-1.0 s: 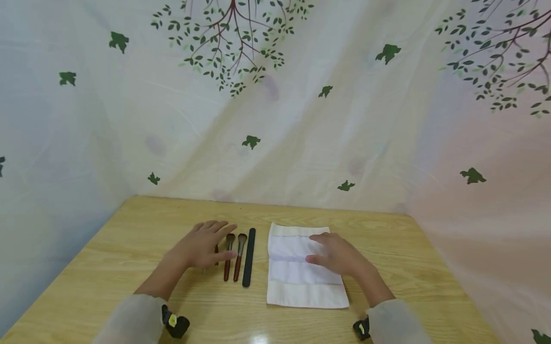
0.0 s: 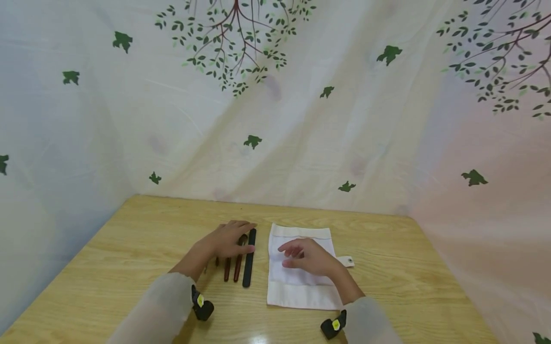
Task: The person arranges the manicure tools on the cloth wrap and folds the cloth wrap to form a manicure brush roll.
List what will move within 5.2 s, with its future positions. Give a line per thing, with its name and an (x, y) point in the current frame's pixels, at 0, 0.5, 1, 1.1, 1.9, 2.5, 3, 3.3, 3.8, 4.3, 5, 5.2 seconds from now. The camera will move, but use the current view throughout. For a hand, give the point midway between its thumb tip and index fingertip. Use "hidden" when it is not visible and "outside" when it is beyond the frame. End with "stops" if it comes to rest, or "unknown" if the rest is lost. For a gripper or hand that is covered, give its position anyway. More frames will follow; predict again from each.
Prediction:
black nail file: (250, 258) (250, 258) (250, 257) (249, 257) (249, 259) (251, 254) (254, 238) (256, 233) (261, 224) (274, 228) stops
left hand: (257, 236) (259, 235) (258, 235) (258, 235) (257, 238) (258, 230) (258, 209) (259, 204) (260, 196) (272, 201) stops

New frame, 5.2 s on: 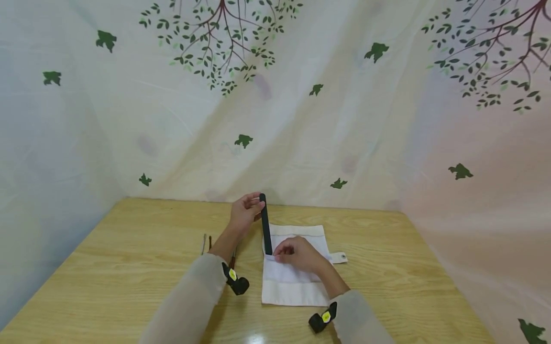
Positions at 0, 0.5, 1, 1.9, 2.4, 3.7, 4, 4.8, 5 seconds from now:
black nail file: (266, 226) (270, 229) (270, 236) (270, 240) (270, 246) (270, 254) stops
left hand: (264, 198) (270, 207) (271, 212) (272, 218) (272, 220) (271, 226) (270, 228) (271, 233) (272, 232)

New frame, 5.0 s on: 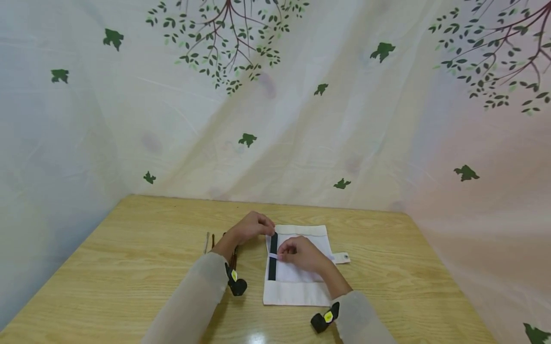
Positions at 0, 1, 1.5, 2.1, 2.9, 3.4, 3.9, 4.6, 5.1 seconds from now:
left hand: (275, 232) (275, 231) (275, 229) (275, 229) (272, 223) (261, 218) (244, 223) (243, 242) (254, 245)
right hand: (280, 257) (280, 256) (290, 255) stops

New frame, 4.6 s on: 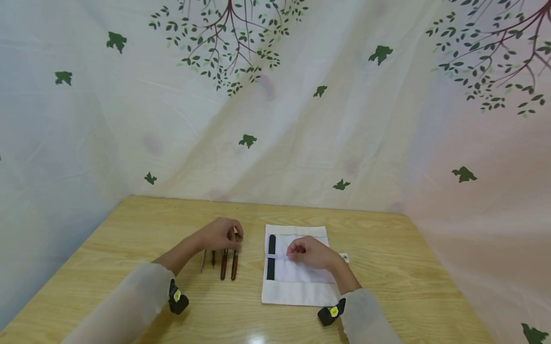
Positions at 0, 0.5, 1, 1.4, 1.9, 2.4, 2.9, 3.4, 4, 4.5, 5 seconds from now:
brush with red-brown handle: (236, 255) (244, 256) (247, 258) (253, 245) (265, 231) (277, 227) (281, 232) (283, 234) (285, 239) (284, 243) (284, 246)
left hand: (243, 242) (254, 245) (257, 247) (262, 232) (270, 214) (277, 211) (281, 216) (284, 218) (288, 222) (287, 228) (288, 231)

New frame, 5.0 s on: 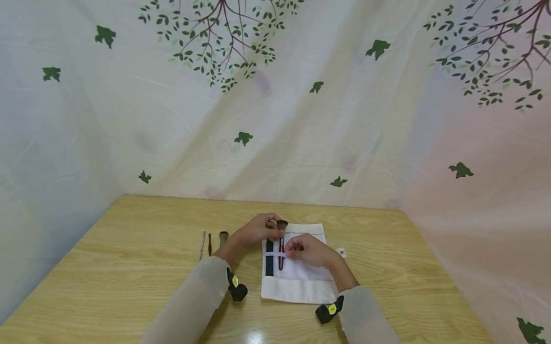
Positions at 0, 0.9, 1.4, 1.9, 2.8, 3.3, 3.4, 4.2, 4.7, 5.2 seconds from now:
brush with red-brown handle: (282, 245) (281, 252) (281, 256) stops
left hand: (285, 229) (285, 232) (284, 237) (284, 242) (284, 243) (284, 242) (284, 242) (285, 240) (282, 229) (259, 226)
right hand: (288, 255) (288, 255) (288, 255) (288, 254) (293, 252) (299, 258) stops

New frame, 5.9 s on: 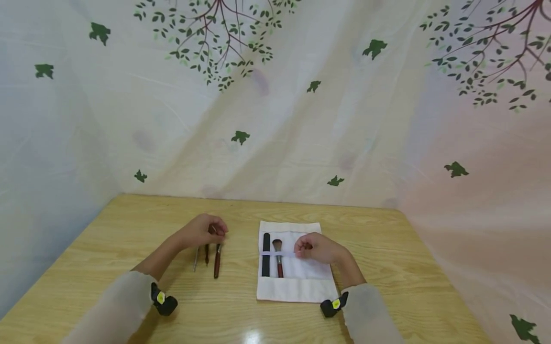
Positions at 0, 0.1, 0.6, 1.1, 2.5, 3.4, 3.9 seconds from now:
brush with red-brown handle: (218, 254) (219, 254) (224, 254) (228, 253) (271, 222) (285, 225) (287, 227)
left hand: (227, 236) (224, 237) (228, 242) (235, 240) (273, 211) (288, 214) (290, 218)

